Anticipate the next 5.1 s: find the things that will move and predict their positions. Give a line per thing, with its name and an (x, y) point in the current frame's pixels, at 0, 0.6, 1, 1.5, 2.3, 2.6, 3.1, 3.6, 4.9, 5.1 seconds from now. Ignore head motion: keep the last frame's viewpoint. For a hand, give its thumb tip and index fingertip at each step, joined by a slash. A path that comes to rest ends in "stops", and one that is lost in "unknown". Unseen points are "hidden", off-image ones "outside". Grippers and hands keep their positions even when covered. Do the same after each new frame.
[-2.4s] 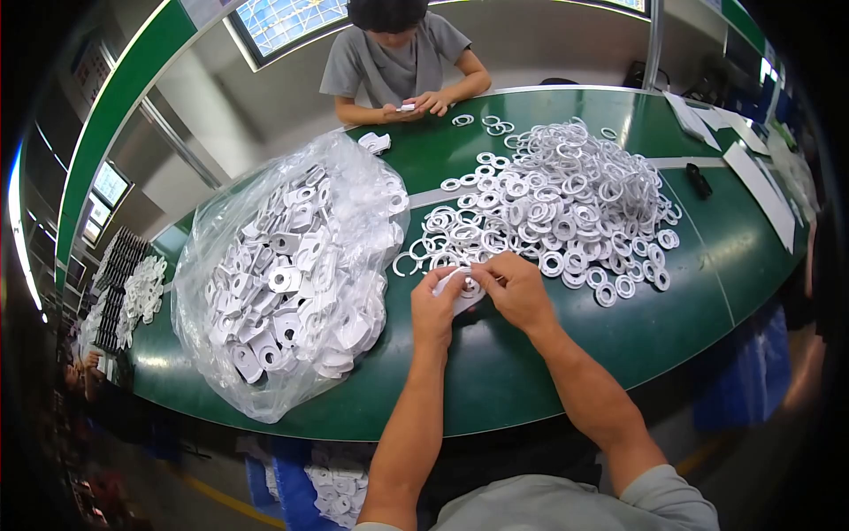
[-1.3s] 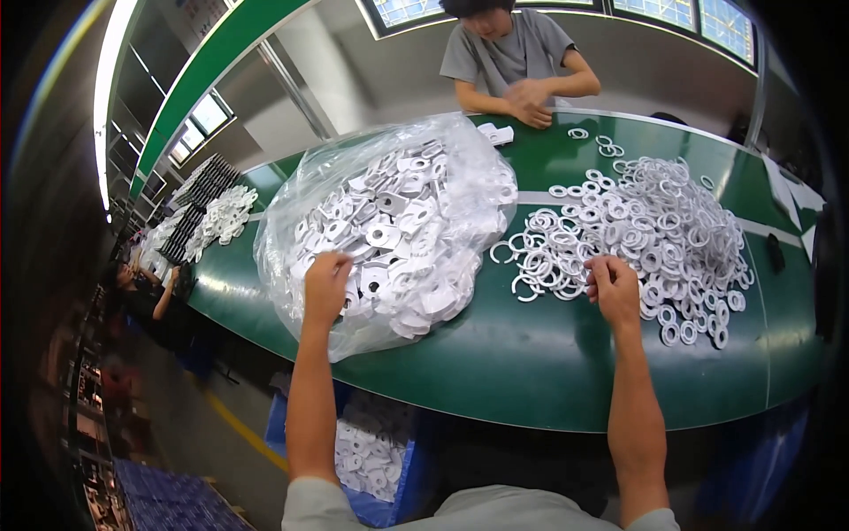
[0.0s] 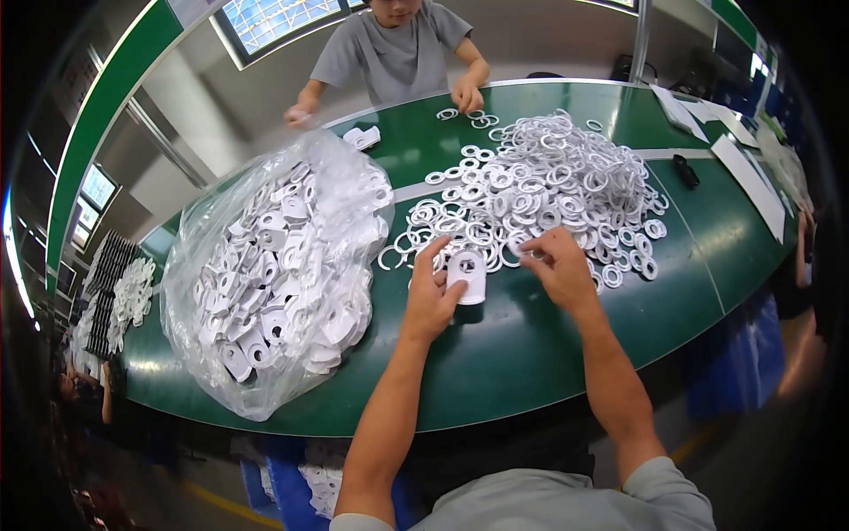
white plastic plate with hole: (466, 276) (427, 274) (426, 273) (435, 192) (430, 157) (429, 160) stops
white plastic ring: (521, 248) (418, 261) (419, 260) (432, 182) (430, 149) (429, 153) hidden hidden hidden hidden
left hand: (464, 284)/(442, 239) (414, 267)/(415, 257) (412, 262)/(419, 256) (417, 180)/(431, 181) (405, 142)/(430, 148) (404, 145)/(429, 152) (421, 147)/(432, 152) (425, 154)/(429, 153) stops
right hand: (525, 262)/(526, 249) (516, 253)/(515, 243) (514, 253)/(516, 248) (498, 155)/(489, 139) (438, 139)/(439, 142) (439, 145)/(441, 148) (438, 147)/(441, 147) (435, 163)/(440, 160) (432, 167)/(439, 166) (435, 165)/(442, 154)

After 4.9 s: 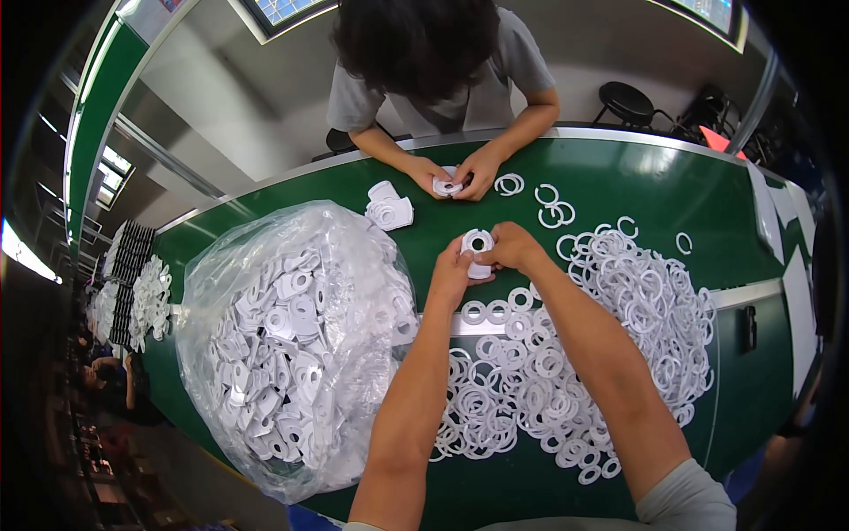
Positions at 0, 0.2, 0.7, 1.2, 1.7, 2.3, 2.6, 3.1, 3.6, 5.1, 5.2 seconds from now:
white plastic plate with hole: (478, 255) (474, 256) (475, 257) (460, 241) (461, 242) (468, 252) (471, 254) (472, 255) (471, 250) hidden hidden
left hand: (472, 251)/(477, 236) (469, 253)/(471, 234) (462, 236)/(473, 238) (469, 246)/(443, 225) (475, 253)/(441, 222) (465, 234)/(465, 234) (471, 234)/(469, 235) (469, 237)/(470, 239) (462, 232)/(467, 233) (296, 407)/(293, 394) (293, 407)/(289, 393)
right hand: (476, 262)/(486, 253) (480, 258)/(492, 240) (485, 235)/(487, 243) (482, 239)/(483, 241) (481, 248)/(482, 245) (478, 232)/(476, 232) (479, 235)/(479, 235) (481, 234)/(482, 237) (481, 222)/(484, 235) (529, 448)/(530, 441) (534, 448)/(535, 441)

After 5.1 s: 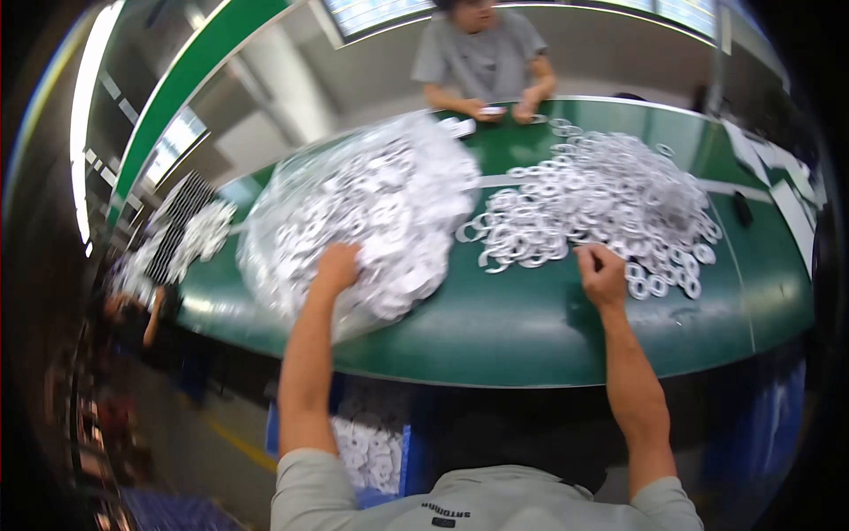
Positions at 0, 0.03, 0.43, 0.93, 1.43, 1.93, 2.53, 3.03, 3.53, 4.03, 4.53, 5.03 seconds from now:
white plastic plate with hole: hidden hidden (313, 264) (530, 232) (539, 250) (545, 231) (530, 220) (524, 214) (548, 239) (534, 254) (533, 260) (479, 234)
white plastic ring: hidden hidden hidden (615, 224) (558, 233) (552, 229) (529, 206) (521, 203) (547, 223) (534, 243) (535, 247) (473, 221)
left hand: (355, 268)/(358, 252) (352, 271)/(353, 254) (309, 261)/(305, 254) (527, 243)/(525, 234) (529, 258)/(540, 231) (534, 261)/(531, 213) (506, 203)/(525, 201) (497, 203)/(513, 199) (538, 226)/(543, 224) (535, 246)/(536, 238) (526, 246)/(535, 243) (464, 223)/(474, 218)
right hand: (580, 248)/(580, 251) (585, 248)/(584, 251) (640, 227)/(636, 233) (612, 227)/(618, 224) (569, 231)/(565, 231) (560, 222)/(559, 224) (551, 201)/(537, 196) (545, 208)/(527, 209) (551, 215)/(555, 204) (552, 238)/(552, 230) (549, 252)/(549, 237) (547, 264)/(546, 256)

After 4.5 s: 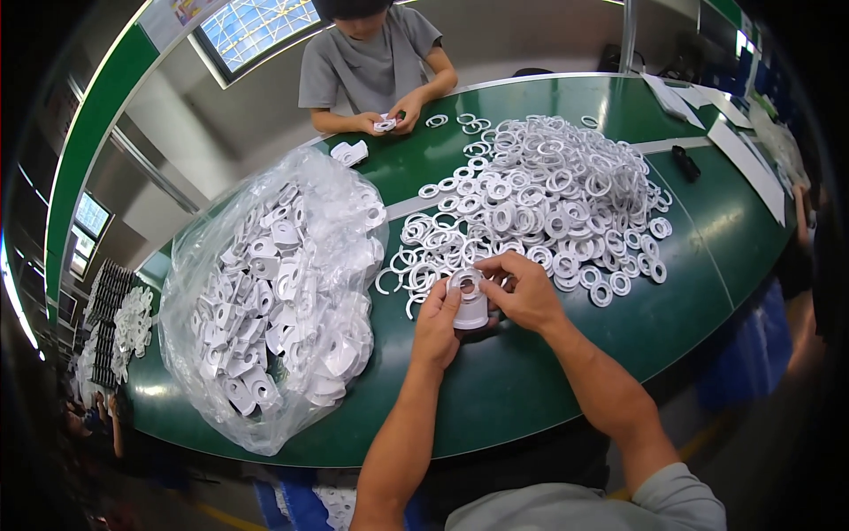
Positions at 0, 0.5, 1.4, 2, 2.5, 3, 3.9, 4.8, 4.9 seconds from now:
white plastic plate with hole: (468, 300) (398, 285) (422, 289) (469, 302) (471, 303) (471, 304) (477, 302) (468, 310) (468, 312)
white plastic ring: (467, 284) (388, 272) (414, 276) (470, 288) (471, 288) (471, 289) (477, 291) (474, 300) (473, 301)
white plastic split ring: hidden hidden (488, 261) (491, 266) (476, 278) (473, 287) (477, 287) (475, 298) (474, 299)
left hand: (456, 286)/(465, 278) (378, 278)/(389, 267) (406, 279)/(416, 270) (445, 283)/(469, 279) (445, 284)/(471, 282) (443, 283)/(473, 284) (470, 298)/(473, 278) (455, 289)/(472, 281) (455, 289)/(471, 282)
right hand: (485, 286)/(481, 268) (486, 296)/(483, 288) (501, 261)/(499, 253) (501, 266)/(498, 263) (492, 278)/(492, 285) (491, 286)/(497, 296) (478, 311)/(492, 291) (489, 288)/(497, 305) (488, 290)/(497, 306)

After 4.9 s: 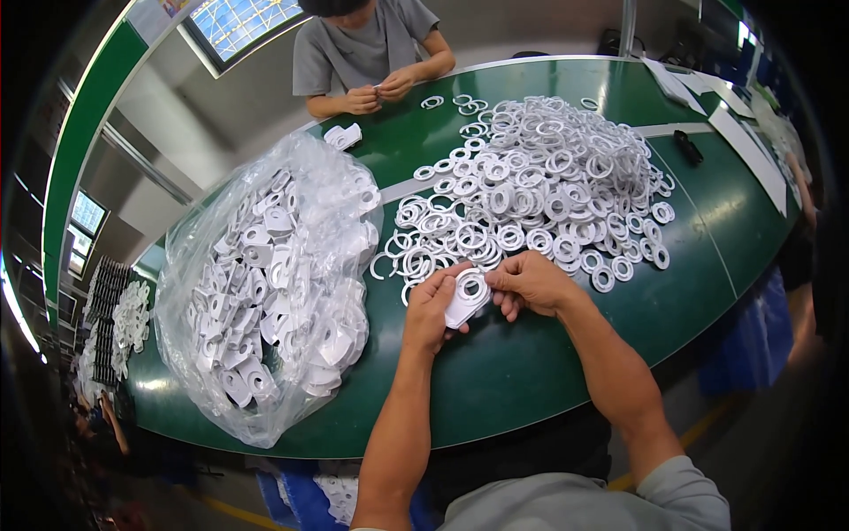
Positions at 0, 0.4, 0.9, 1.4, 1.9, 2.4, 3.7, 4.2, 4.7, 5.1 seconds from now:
white plastic plate with hole: (466, 297) (469, 298) (467, 293) (454, 272) (456, 271) (462, 287) hidden hidden hidden hidden
white plastic plate with hole: hidden hidden hidden hidden hidden hidden hidden (399, 280) (472, 295) (473, 293)
white plastic ring: (471, 287) (473, 289) (472, 282) (470, 269) (472, 266) (479, 284) hidden hidden hidden hidden
white plastic split ring: (472, 284) (474, 286) (473, 280) (473, 268) (475, 265) (482, 282) hidden hidden hidden hidden
white plastic ring: hidden hidden hidden hidden hidden hidden hidden hidden (539, 243) (466, 277)
left hand: (452, 274)/(468, 266) (454, 277)/(467, 266) (456, 277)/(460, 260) (471, 287)/(444, 256) (465, 283)/(449, 262) (468, 294)/(459, 282) (231, 345)/(220, 331) (377, 251)/(385, 245) (483, 296)/(469, 259) (469, 281)/(466, 257)
right hand: (486, 275)/(496, 292) (490, 280)/(499, 294) (486, 285)/(489, 285) (482, 281)/(485, 276) (488, 278)/(478, 247) (488, 270)/(491, 270) (517, 228)/(514, 241) (566, 193)/(559, 202) (530, 247)/(534, 231) (499, 280)/(483, 275)

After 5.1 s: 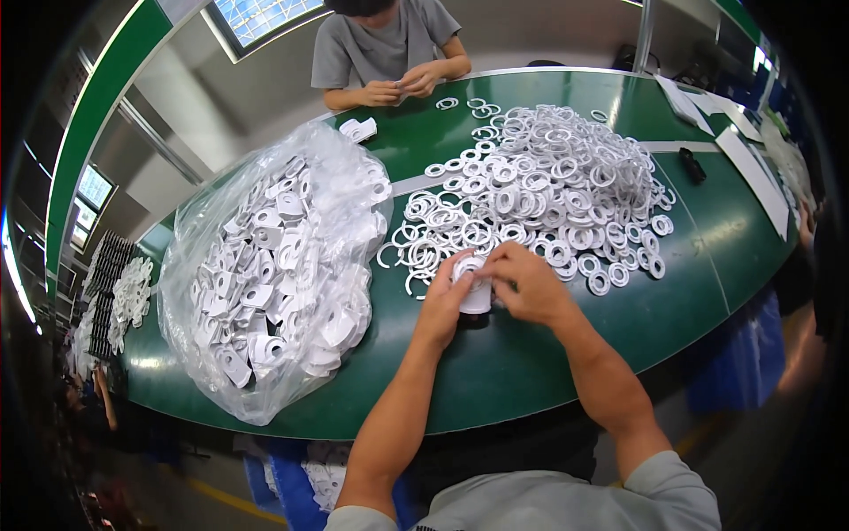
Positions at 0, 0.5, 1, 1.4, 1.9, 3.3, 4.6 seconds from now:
white plastic plate with hole: (474, 287) (427, 268) (432, 268) (441, 271) (457, 279) (464, 282) (465, 290)
white plastic ring: (468, 271) (419, 254) (426, 254) (435, 256) (453, 265) (464, 268) (470, 281)
white plastic split ring: hidden hidden hidden (492, 238) (490, 253) (467, 265) (471, 278)
left hand: (470, 275)/(469, 252) (407, 252)/(423, 249) (417, 253)/(429, 250) (428, 253)/(439, 251) (449, 261)/(458, 260) (446, 263)/(463, 266) (453, 274)/(461, 257)
right hand: (499, 276)/(484, 270) (495, 256)/(494, 246) (479, 255)/(486, 246) (490, 233)/(494, 232) (494, 256)/(495, 242) (471, 274)/(487, 271) (488, 276)/(487, 287)

